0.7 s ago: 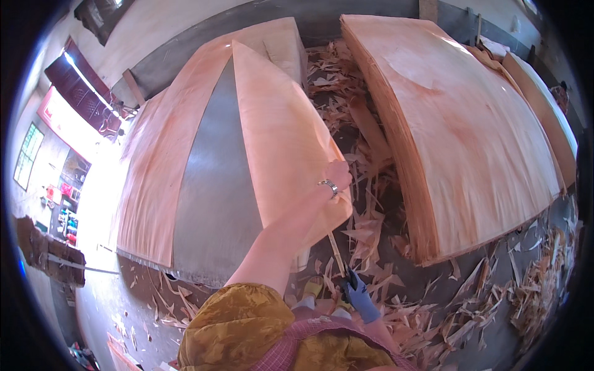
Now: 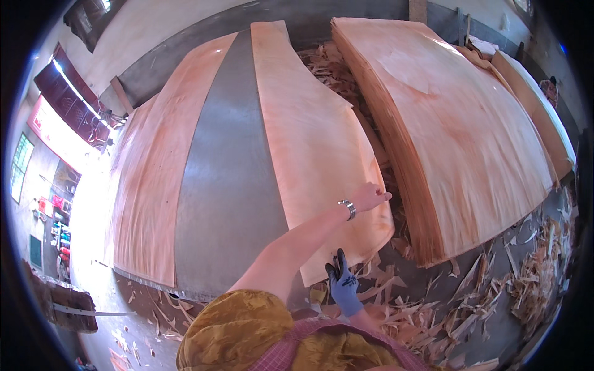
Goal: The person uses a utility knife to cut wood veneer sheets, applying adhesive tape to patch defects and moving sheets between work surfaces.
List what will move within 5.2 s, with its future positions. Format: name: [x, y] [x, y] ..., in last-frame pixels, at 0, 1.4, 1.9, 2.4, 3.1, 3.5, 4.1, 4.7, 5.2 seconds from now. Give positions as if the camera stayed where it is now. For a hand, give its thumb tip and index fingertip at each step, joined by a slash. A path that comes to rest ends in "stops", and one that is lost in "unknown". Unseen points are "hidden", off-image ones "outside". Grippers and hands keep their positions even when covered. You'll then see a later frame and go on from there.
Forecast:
large wood veneer sheet: [314, 153] [496, 133] [504, 122] [510, 129] [498, 139] [496, 164] [498, 174] [503, 182] [511, 177]
long thin bamboo stick: hidden hidden hidden hidden hidden [518, 213] [505, 183] hidden hidden
utility knife: hidden [559, 172] [558, 159] [546, 167] [533, 189] [529, 197] hidden hidden hidden
left hand: [383, 197]/[372, 198] [407, 217]/[411, 220] [449, 211]/[449, 212] [458, 217]/[453, 214] [451, 232]/[449, 235] [449, 242]/[449, 245] [436, 252]/[433, 256] [433, 253]/[436, 256] [441, 252]/[433, 257]
right hand: [330, 271]/[341, 254] [557, 174]/[553, 175] [557, 163]/[553, 162] [545, 171]/[542, 170] [532, 191]/[530, 189] [528, 199]/[528, 195] [525, 208]/[525, 203] [525, 207]/[526, 203] [528, 212]/[530, 207]

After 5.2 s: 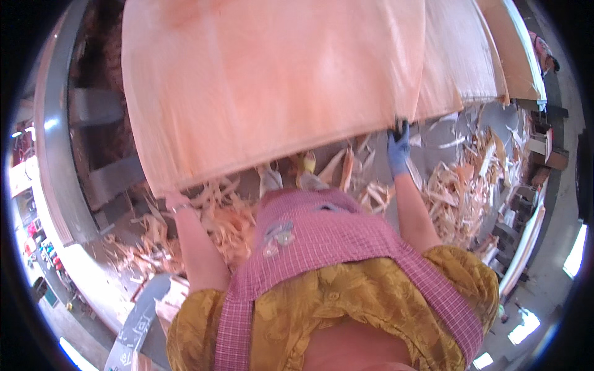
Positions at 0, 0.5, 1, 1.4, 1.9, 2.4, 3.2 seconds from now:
large wood veneer sheet: [274, 74] [293, 9] [300, 3] outside outside outside [301, 11]
long thin bamboo stick: hidden hidden [467, 31] outside outside outside [414, 48]
utility knife: hidden hidden hidden [421, 31] outside [441, 9] hidden
left hand: [171, 185]/[167, 189] [249, 141]/[235, 121] [248, 140]/[233, 125] [251, 137]/[238, 123] [247, 138]/[235, 126] [237, 132]/[230, 132] [336, 126]/[331, 112]
right hand: [390, 132]/[401, 123] [423, 167]/[424, 173] [465, 176]/[466, 179] [416, 36]/[415, 48] outside [435, 9]/[434, 18] [421, 238]/[421, 239]

